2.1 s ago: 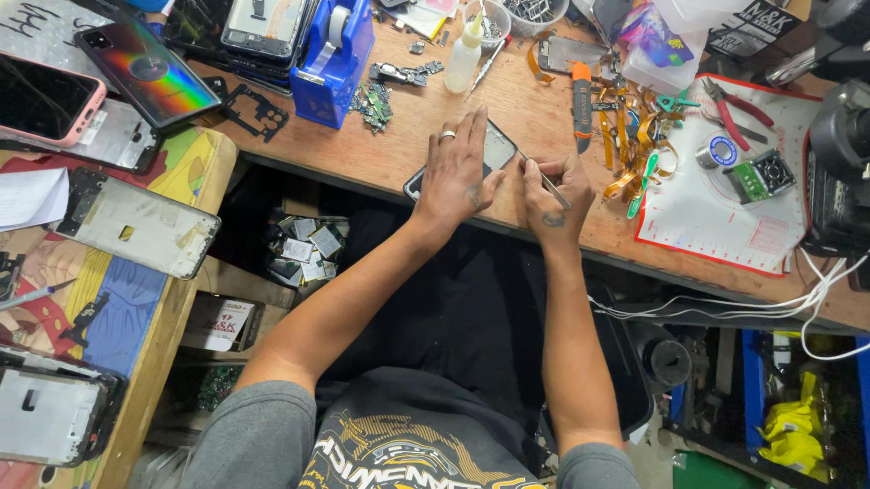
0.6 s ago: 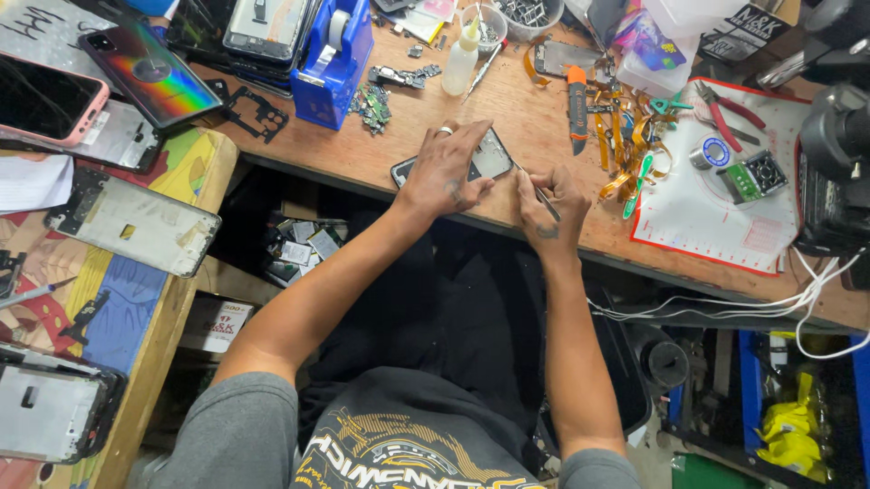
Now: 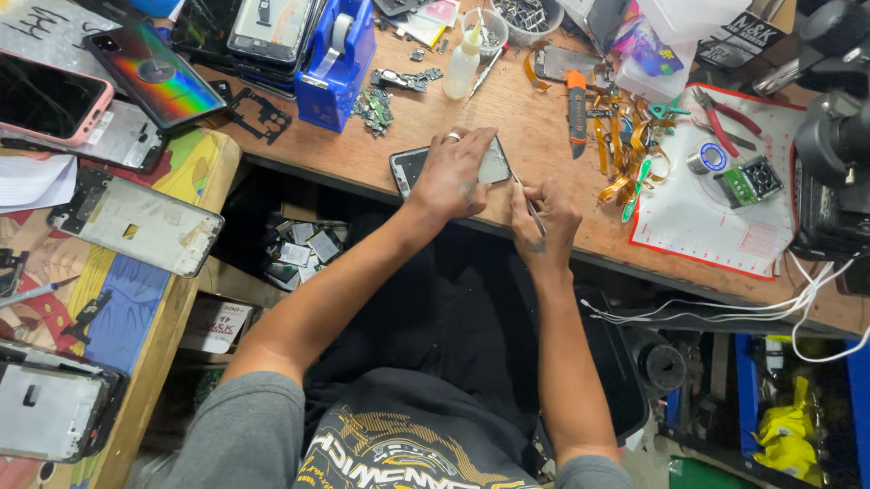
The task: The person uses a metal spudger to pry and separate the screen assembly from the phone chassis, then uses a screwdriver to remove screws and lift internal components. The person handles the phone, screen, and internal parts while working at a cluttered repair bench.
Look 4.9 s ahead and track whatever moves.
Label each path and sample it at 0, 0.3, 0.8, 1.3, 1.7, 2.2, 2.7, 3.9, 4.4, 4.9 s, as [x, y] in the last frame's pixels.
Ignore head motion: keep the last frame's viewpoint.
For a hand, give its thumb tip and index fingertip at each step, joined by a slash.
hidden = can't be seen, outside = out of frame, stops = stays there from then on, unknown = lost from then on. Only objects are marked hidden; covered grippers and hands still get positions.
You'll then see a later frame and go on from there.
thin metal pry tool: [529, 204] [527, 190] [531, 198] [531, 194] [534, 176] [536, 179] [540, 178] [542, 203] [537, 199] [528, 165]
right hand: [517, 187]/[529, 198] [516, 168]/[524, 179] [521, 178]/[527, 189] [521, 176]/[529, 187] [520, 157]/[527, 169] [521, 160]/[532, 176] [525, 161]/[535, 173] [526, 178]/[532, 189] [526, 177]/[532, 191] [513, 145]/[521, 159]

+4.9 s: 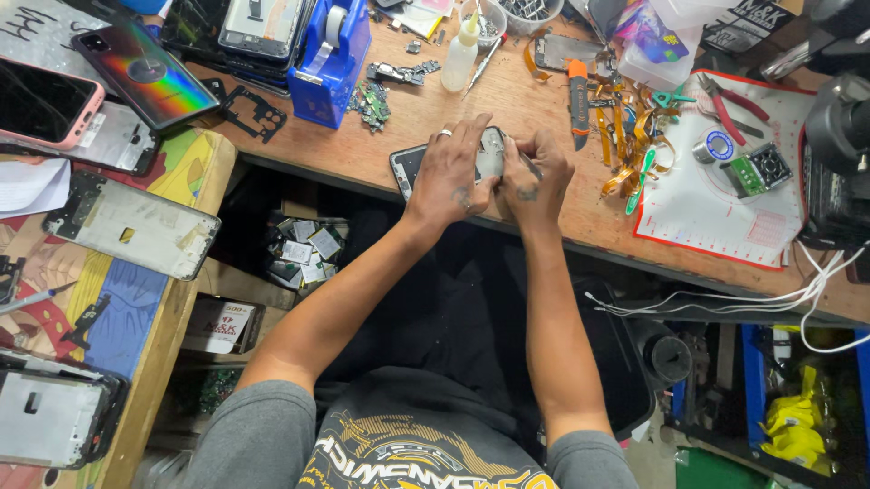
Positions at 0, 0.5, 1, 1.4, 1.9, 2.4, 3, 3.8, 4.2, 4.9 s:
stripped phone frame with black and grey panel: [450, 164] [452, 164] [449, 163] [450, 164] [452, 164] [447, 168] [447, 168] [504, 146] [490, 126] [458, 67]
thin metal pry tool: [525, 160] [527, 162] [542, 150] [546, 154] [544, 156] [564, 204] [607, 220] [598, 222] [597, 216] [531, 201]
left hand: [492, 181]/[486, 111] [492, 182]/[483, 113] [488, 183]/[484, 114] [491, 183]/[485, 110] [492, 184]/[487, 114] [516, 188]/[512, 183] [502, 233]/[475, 212] [475, 167]/[492, 151] [454, 136]/[473, 118] [428, 77]/[420, 63]
right hand: [509, 140]/[518, 154] [511, 143]/[522, 159] [515, 137]/[529, 145] [519, 139]/[530, 146] [514, 139]/[527, 150] [541, 192]/[550, 192] [606, 219]/[604, 208] [590, 205]/[587, 206] [587, 203]/[590, 200] [506, 175]/[517, 148]

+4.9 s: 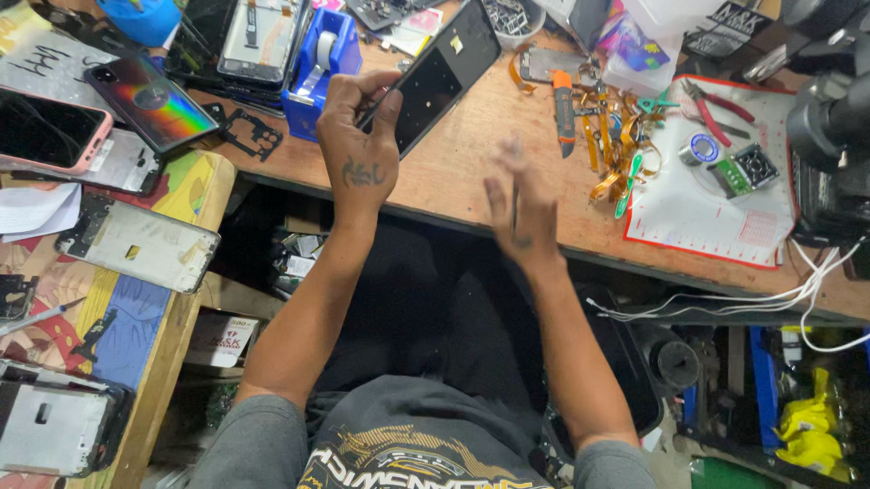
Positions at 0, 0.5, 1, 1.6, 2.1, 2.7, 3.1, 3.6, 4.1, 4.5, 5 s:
stripped phone frame with black and grey panel: [432, 79] [429, 103] [489, 178] [477, 172] [342, 170] outside [3, 440] stops
thin metal pry tool: [515, 204] [470, 249] [568, 188] [536, 223] [419, 208] [71, 319] [158, 357] [492, 168] [518, 172] [518, 171] [510, 169]
left hand: [404, 89]/[397, 77] [401, 105]/[398, 92] [463, 140]/[465, 137] [469, 199]/[468, 173] [342, 195]/[328, 170] [306, 208]/[315, 197] [289, 223]/[296, 206] [412, 316]/[456, 296] outside [313, 77]/[321, 76] [284, 58]/[216, 22]
right hand: [490, 180]/[499, 153] [446, 254]/[432, 250] [529, 172]/[541, 145] [512, 214]/[518, 214] [370, 238]/[396, 201] [58, 458]/[57, 376] [120, 405]/[112, 354] [470, 175]/[474, 157] [490, 170]/[496, 161] [503, 174]/[506, 142] [492, 190]/[506, 132]

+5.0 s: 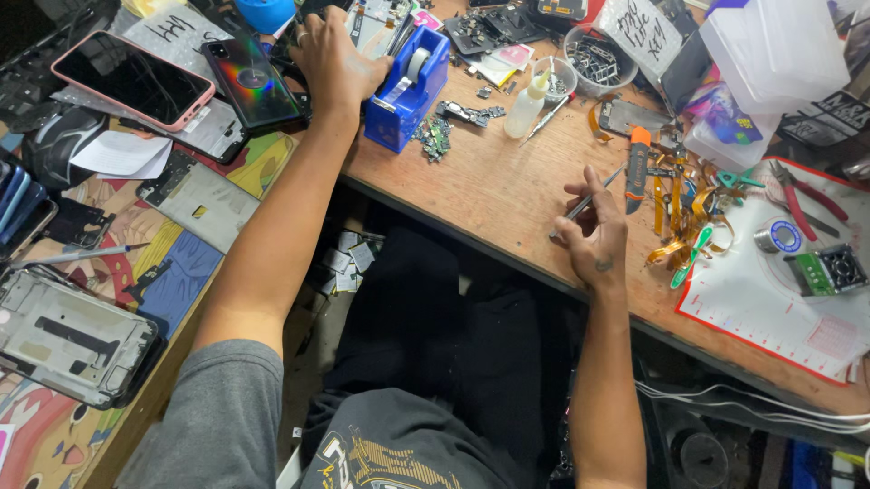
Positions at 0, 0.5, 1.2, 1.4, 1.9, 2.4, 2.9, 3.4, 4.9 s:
thin metal pry tool: [585, 204] [606, 214] [636, 183] [632, 178] [633, 194] [611, 192] [603, 200] stops
phone chassis with orange flex cables: [374, 30] [383, 26] [548, 190] [546, 191] [541, 196] [534, 194] [533, 190] [531, 204] [541, 187]
red-capped precision screwdriver: [546, 118] [546, 118] [546, 118] [546, 118] [546, 118] [546, 118] [546, 118] [555, 104] [565, 197]
left hand: [391, 60]/[341, 17] [407, 30]/[368, 1] [534, 233]/[525, 158] [534, 233]/[523, 155] [524, 241]/[518, 163] [503, 241]/[490, 171] [504, 244]/[498, 201] [509, 243]/[506, 218] [512, 237]/[508, 207]
right hand: [562, 221]/[589, 167] [577, 199]/[592, 173] [576, 193]/[597, 177] [576, 194]/[595, 178] [619, 212]/[644, 179] [612, 216]/[627, 189] [630, 205]/[642, 191] [528, 116]/[534, 112] [541, 210]/[596, 165]

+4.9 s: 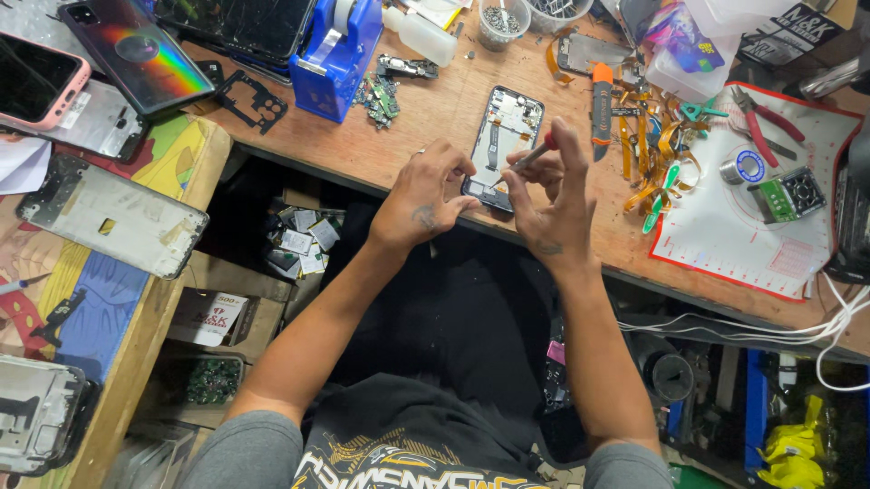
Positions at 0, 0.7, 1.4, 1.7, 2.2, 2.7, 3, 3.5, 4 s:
red-capped precision screwdriver: [530, 158] [530, 161] [521, 169] [517, 173] [513, 164] [525, 162] [521, 167] [540, 159] [548, 173]
left hand: [478, 206]/[470, 174] [479, 206]/[476, 180] [479, 206]/[477, 181] [479, 204]/[478, 181] [485, 208]/[482, 181] [485, 209]/[483, 183] [493, 203]/[492, 180] [499, 190]/[496, 184] [500, 180]/[495, 173]
right hand: [506, 174]/[562, 120] [510, 175]/[556, 126] [498, 181]/[537, 139] [500, 183]/[529, 143] [502, 176]/[514, 138] [506, 175]/[540, 135] [507, 178]/[539, 141] [528, 166]/[562, 128] [536, 178]/[571, 146]

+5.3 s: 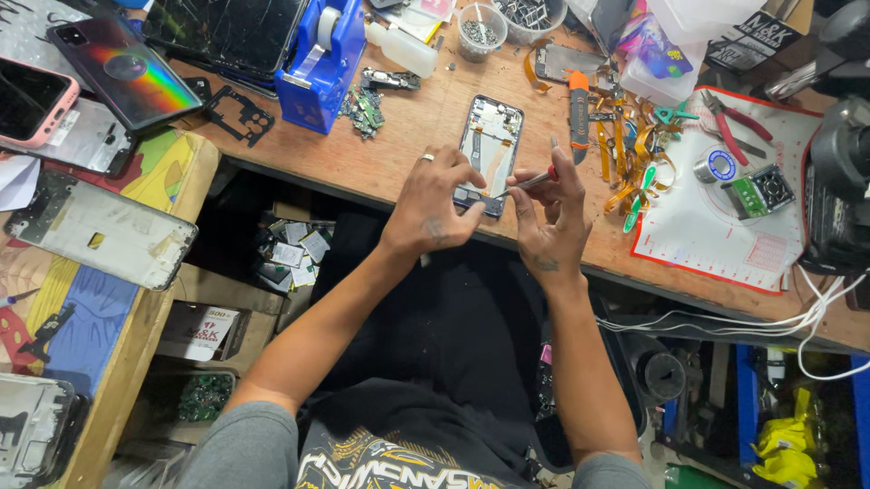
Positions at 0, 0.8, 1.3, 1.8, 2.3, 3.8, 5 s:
red-capped precision screwdriver: [530, 182] [513, 176] [521, 182] [511, 172] [518, 176] [561, 183] [562, 182]
left hand: [481, 208]/[480, 188] [487, 218]/[482, 193] [493, 222]/[490, 191] [492, 218]/[485, 193] [489, 212]/[482, 195] [490, 193]/[486, 186] [483, 201]/[488, 186]
right hand: [514, 192]/[558, 152] [504, 191]/[522, 151] [501, 191]/[528, 157] [513, 175]/[525, 140] [505, 182]/[536, 146] [555, 184]/[597, 160] [558, 184]/[603, 162]

